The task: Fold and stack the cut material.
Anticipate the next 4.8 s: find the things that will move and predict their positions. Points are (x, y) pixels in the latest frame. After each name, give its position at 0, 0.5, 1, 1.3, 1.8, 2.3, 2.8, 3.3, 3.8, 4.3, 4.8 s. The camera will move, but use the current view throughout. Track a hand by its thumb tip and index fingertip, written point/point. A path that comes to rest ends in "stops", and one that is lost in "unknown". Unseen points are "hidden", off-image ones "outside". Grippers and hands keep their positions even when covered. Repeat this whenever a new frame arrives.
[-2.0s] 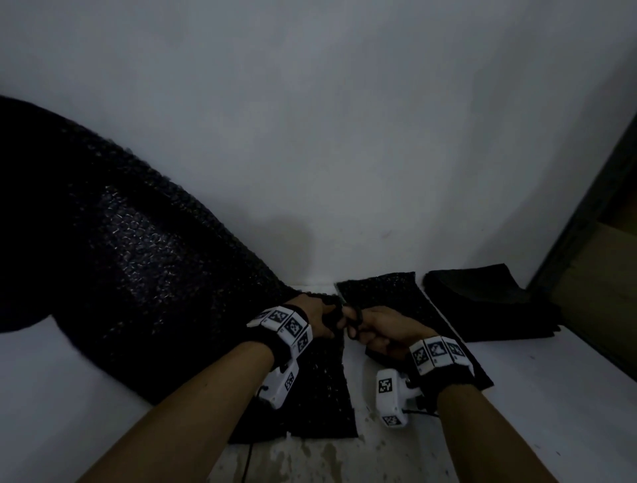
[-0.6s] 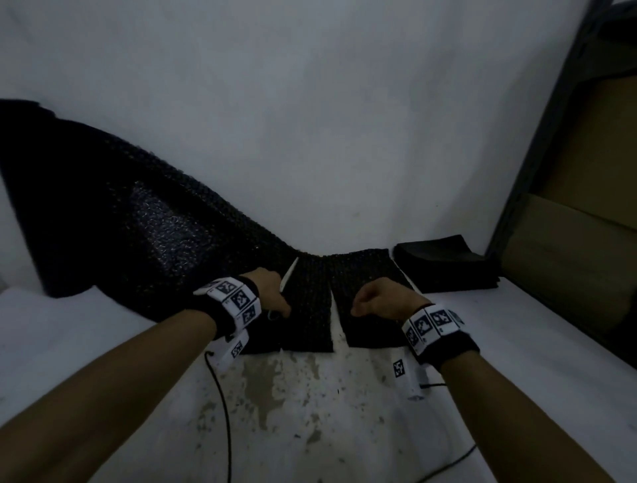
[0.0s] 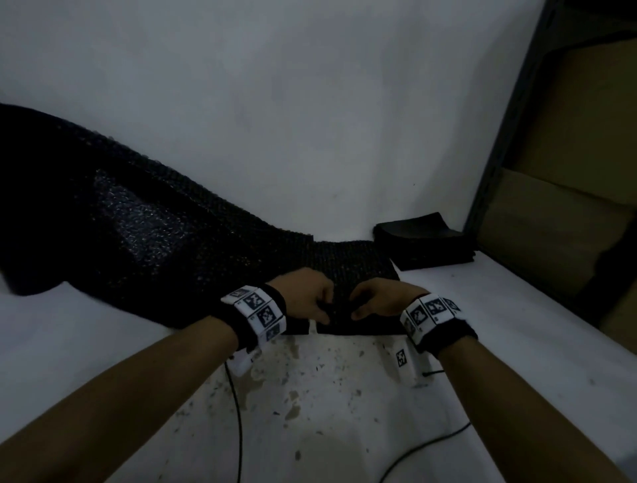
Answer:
cut black mesh piece: (350, 279) (354, 281) (360, 307) (364, 317) (369, 316) (369, 316) (369, 317) (368, 314) (377, 315) (375, 309) (378, 283)
left hand: (331, 324)/(326, 304) (337, 301)/(331, 304) (323, 300)/(317, 302) (339, 303)/(322, 304) (330, 301)/(327, 303) (329, 295)/(326, 297) (329, 293)/(325, 295) (352, 321)/(335, 264) (353, 328)/(359, 303) (354, 327)/(358, 303) (355, 270)/(320, 265)
right hand: (352, 316)/(352, 301) (388, 332)/(386, 307) (382, 307)/(391, 304) (401, 311)/(407, 310) (409, 300)/(410, 304) (411, 294)/(416, 297) (379, 309)/(409, 269) (380, 342)/(380, 297) (411, 346)/(403, 303) (392, 307)/(416, 305) (405, 295)/(403, 274)

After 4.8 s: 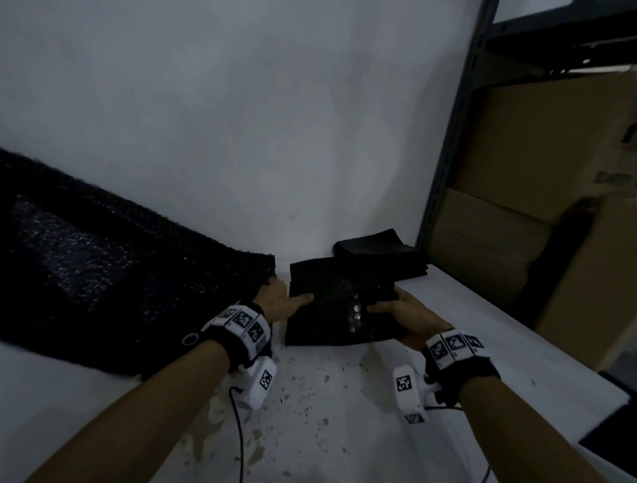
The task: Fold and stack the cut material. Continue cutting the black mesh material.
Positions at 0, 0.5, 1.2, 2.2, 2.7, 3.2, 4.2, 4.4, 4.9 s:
black mesh roll: (99, 269) (99, 269) (99, 269) (99, 269) (99, 269) (99, 269) (99, 269) (99, 269) (34, 255)
scissors: (195, 336) (195, 336) (195, 336) (195, 336) (195, 336) (195, 336) (195, 336) (195, 336) (219, 333)
cut black mesh piece: (340, 302) (338, 304) (359, 269) (378, 246) (376, 255) (375, 255) (375, 247) stops
left hand: (316, 292)/(281, 288) (312, 272)/(314, 271) (331, 264)/(323, 273) (365, 252)/(352, 250) (380, 261)/(372, 248) (382, 264)/(369, 251) (249, 279)/(238, 285) (205, 325)/(181, 329) (177, 340)/(191, 325)
right hand: (366, 314)/(364, 292) (368, 273)/(364, 271) (381, 272)/(379, 271) (399, 252)/(414, 255) (380, 257)/(381, 247) (378, 260)/(381, 251) (281, 277)/(284, 283) (224, 324)/(236, 310) (213, 330)/(215, 329)

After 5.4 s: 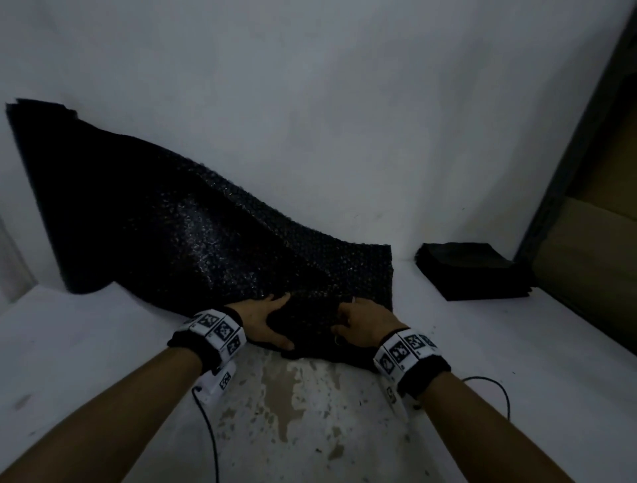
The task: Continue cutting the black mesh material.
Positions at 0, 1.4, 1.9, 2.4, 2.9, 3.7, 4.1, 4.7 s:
black mesh roll: (189, 229) (207, 240) (203, 241) (201, 239) (208, 240) (208, 244) stops
scissors: (348, 307) (392, 309) (398, 312) (403, 305) (387, 311) (407, 321) (404, 325) (386, 374)
left hand: (293, 345)/(291, 295) (330, 330)/(324, 298) (333, 336)/(327, 296) (349, 350)/(344, 316) (349, 351)/(348, 319) (351, 364)/(360, 333) (352, 367)/(358, 337) (348, 362)/(343, 357)
right hand: (334, 327)/(345, 322) (394, 319)/(392, 302) (406, 321)/(412, 318) (402, 316)/(417, 323) (392, 328)/(394, 340) (413, 340)/(415, 340) (399, 345)/(405, 363) (392, 379)/(386, 411)

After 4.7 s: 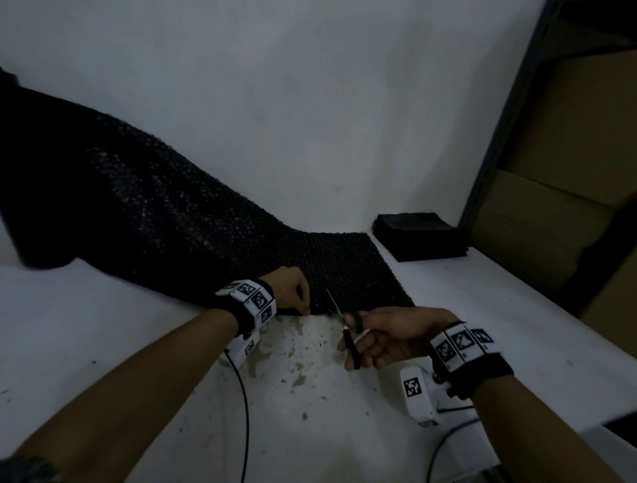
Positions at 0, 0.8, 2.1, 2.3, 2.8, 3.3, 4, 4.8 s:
scissors: (344, 324) (334, 315) (335, 318) (333, 312) (330, 308) (330, 307) (326, 296) (321, 285)
left hand: (310, 313)/(305, 310) (310, 305)/(307, 304) (312, 305)/(309, 304) (311, 303)/(308, 302) (312, 302)/(308, 302) (312, 302)/(308, 302) (311, 299)/(309, 299) (308, 297)/(305, 297)
right hand: (344, 316)/(341, 346) (333, 309)/(326, 335) (331, 315)/(325, 339) (328, 306)/(323, 332) (324, 306)/(323, 325) (322, 301)/(320, 327) (318, 293)/(318, 317) (311, 277)/(311, 301)

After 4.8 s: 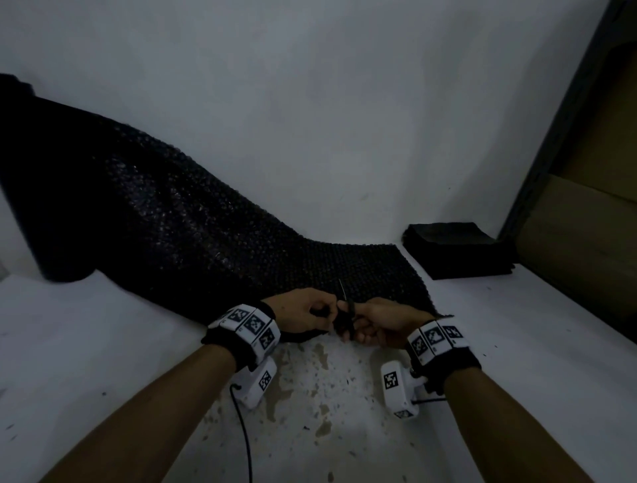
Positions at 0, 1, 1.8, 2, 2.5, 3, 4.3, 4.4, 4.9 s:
scissors: (348, 311) (352, 306) (347, 299) (346, 299) (349, 299) (344, 291) (345, 286) (345, 286) (341, 282)
left hand: (334, 324)/(330, 324) (334, 324)/(329, 283) (329, 324)/(330, 286) (329, 319)/(327, 288) (331, 312)/(329, 277) (330, 312)/(329, 278) (332, 298)/(325, 265) (333, 292)/(327, 260) (332, 298)/(328, 263)
right hand: (337, 301)/(337, 329) (343, 302)/(348, 325) (336, 297)/(340, 320) (335, 298)/(341, 322) (337, 293)/(343, 315) (333, 288)/(340, 308) (334, 281)/(339, 306) (334, 281)/(340, 306) (331, 276)/(334, 298)

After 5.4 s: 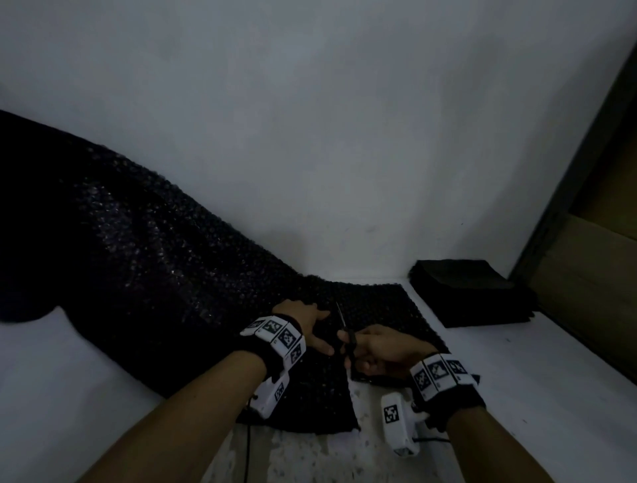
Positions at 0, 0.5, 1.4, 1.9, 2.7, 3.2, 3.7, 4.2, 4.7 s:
scissors: (347, 333) (343, 320) (346, 317) (342, 316) (337, 306) (336, 302) (338, 301) stops
left hand: (334, 352)/(329, 308) (333, 352)/(330, 309) (334, 334)/(329, 293) (335, 336)/(330, 296) (333, 337)/(330, 300) (334, 340)/(325, 309) (334, 339)/(327, 307) (333, 339)/(329, 304) (332, 328)/(329, 297)
right hand: (336, 329)/(341, 356) (331, 315)/(339, 340) (335, 315)/(343, 340) (334, 317)/(337, 332) (329, 307)/(335, 323) (328, 299)/(339, 317) (329, 299)/(340, 317) (337, 295)/(344, 308) (338, 300)/(339, 309)

